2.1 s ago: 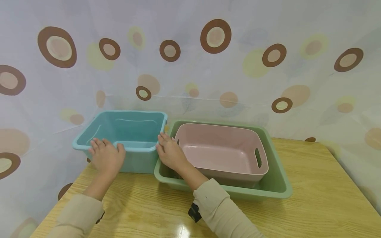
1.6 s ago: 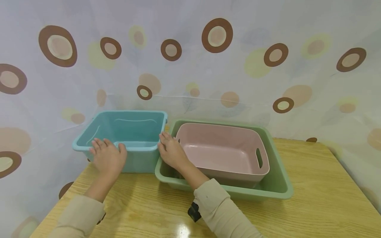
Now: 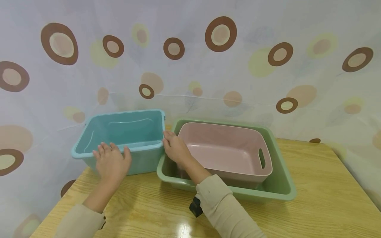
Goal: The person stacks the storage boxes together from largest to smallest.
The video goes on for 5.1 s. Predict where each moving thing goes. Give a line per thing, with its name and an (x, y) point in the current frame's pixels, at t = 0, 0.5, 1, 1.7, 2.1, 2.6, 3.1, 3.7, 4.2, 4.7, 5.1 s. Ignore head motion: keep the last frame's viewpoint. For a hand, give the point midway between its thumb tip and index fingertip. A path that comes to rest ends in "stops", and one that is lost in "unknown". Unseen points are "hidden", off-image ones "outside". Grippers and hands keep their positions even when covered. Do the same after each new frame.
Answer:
blue plastic storage box: (122, 141) (122, 143) (124, 144) (124, 143) (124, 143) (124, 143) (123, 144) (124, 144) (123, 144) (121, 136) (119, 130)
left hand: (125, 143) (114, 135) (92, 131) (93, 130) (91, 131) (93, 135) (90, 137) (89, 137) (87, 135) (82, 126) (77, 119)

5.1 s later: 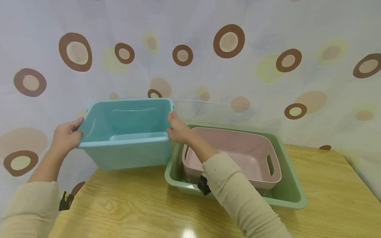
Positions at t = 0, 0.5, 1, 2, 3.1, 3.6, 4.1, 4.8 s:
blue plastic storage box: (129, 134) (127, 127) (128, 123) (151, 118) (183, 117) (197, 118) (212, 120) (228, 124)
left hand: (89, 123) (86, 114) (85, 110) (111, 103) (144, 103) (158, 103) (171, 103) (186, 106)
right hand: (174, 119) (176, 113) (178, 108) (200, 103) (232, 104) (246, 104) (262, 106) (281, 110)

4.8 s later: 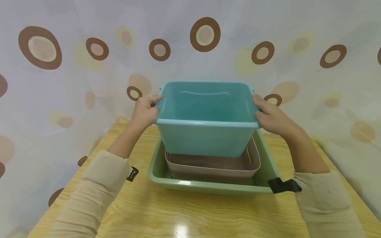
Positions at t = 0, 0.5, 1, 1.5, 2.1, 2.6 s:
blue plastic storage box: (207, 118) (213, 124) (214, 130) (213, 134) (213, 139) (213, 140)
left hand: (164, 102) (171, 107) (174, 114) (176, 122) (178, 129) (179, 133)
right hand: (256, 101) (262, 108) (262, 116) (257, 126) (256, 135) (254, 138)

